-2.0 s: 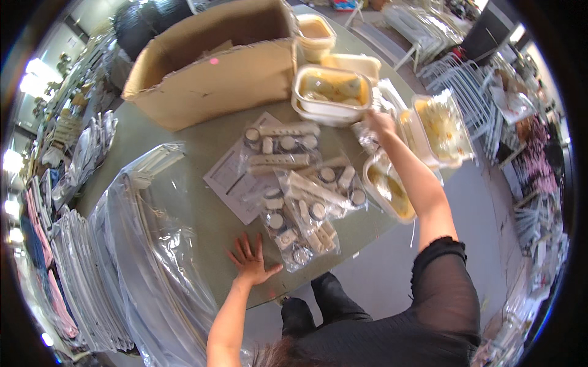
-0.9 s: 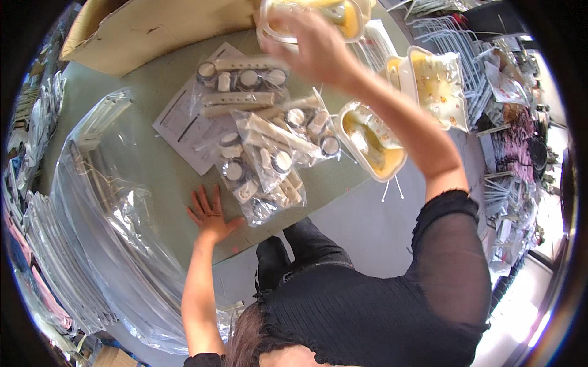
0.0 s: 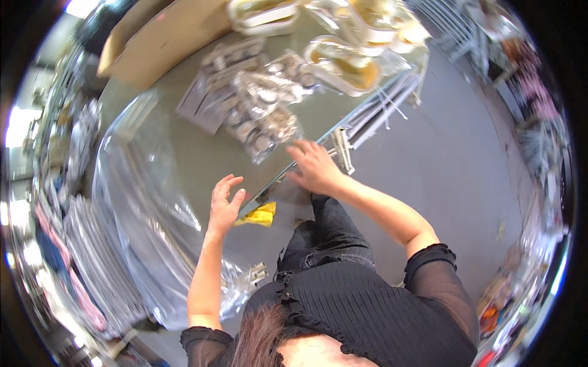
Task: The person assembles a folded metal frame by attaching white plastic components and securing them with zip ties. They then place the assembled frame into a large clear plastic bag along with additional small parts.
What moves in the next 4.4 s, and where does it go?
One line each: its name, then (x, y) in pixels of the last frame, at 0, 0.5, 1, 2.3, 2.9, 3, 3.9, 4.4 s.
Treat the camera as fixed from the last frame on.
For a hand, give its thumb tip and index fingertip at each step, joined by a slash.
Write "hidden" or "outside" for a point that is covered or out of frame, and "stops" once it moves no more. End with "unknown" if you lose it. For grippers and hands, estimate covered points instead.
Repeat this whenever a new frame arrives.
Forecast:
cream plastic tray with packet of small parts: (263, 9) (263, 9) (277, 3) (174, 255) (190, 216) (190, 216) (185, 203) (141, 154)
large clear plastic bag: (152, 216) (152, 216) (162, 216) (158, 230) (186, 253) (190, 252) (173, 236) (157, 211)
left hand: (242, 193)/(237, 178) (243, 291)/(212, 267) (229, 268)/(225, 267) (162, 278)/(151, 268) (186, 311)/(181, 310) (220, 307)/(217, 301) (195, 228)/(200, 231) (149, 175)/(148, 179)
right hand: (289, 177)/(286, 151) (271, 153)/(259, 129) (292, 3)/outside (183, 270)/(183, 263) (221, 254)/(219, 238) (223, 243)/(229, 236) (246, 266)/(239, 266) (246, 279)/(237, 277)

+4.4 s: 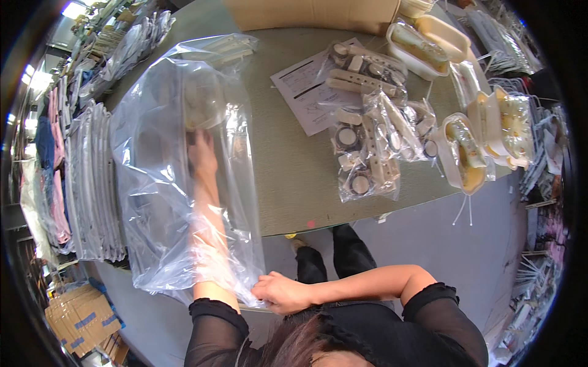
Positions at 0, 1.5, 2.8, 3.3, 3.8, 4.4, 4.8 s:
clear packet of caster wheels and cream brackets: (401, 127) (237, 258) (216, 328) (208, 157) (226, 147) (227, 159) (227, 159)
large clear plastic bag: (188, 174) (144, 273) (164, 236) (175, 200) (189, 191) (190, 214) (190, 214)
folded cream metal frame with grey fabric: (175, 174) (175, 174) (175, 174) (175, 174) (175, 174) (175, 174) (188, 202)
left hand: (199, 130)/(192, 130) (203, 297)/(216, 278) (193, 318)/(212, 305) (210, 170)/(198, 161) (214, 171)/(210, 163) (223, 310)/(230, 307) (214, 278)/(206, 266)
right hand: (269, 305)/(261, 301) (277, 346)/(265, 291) (220, 293)/(237, 279) (258, 303)/(257, 296) (262, 310)/(256, 300) (303, 260)/(306, 255) (241, 253)/(241, 246)

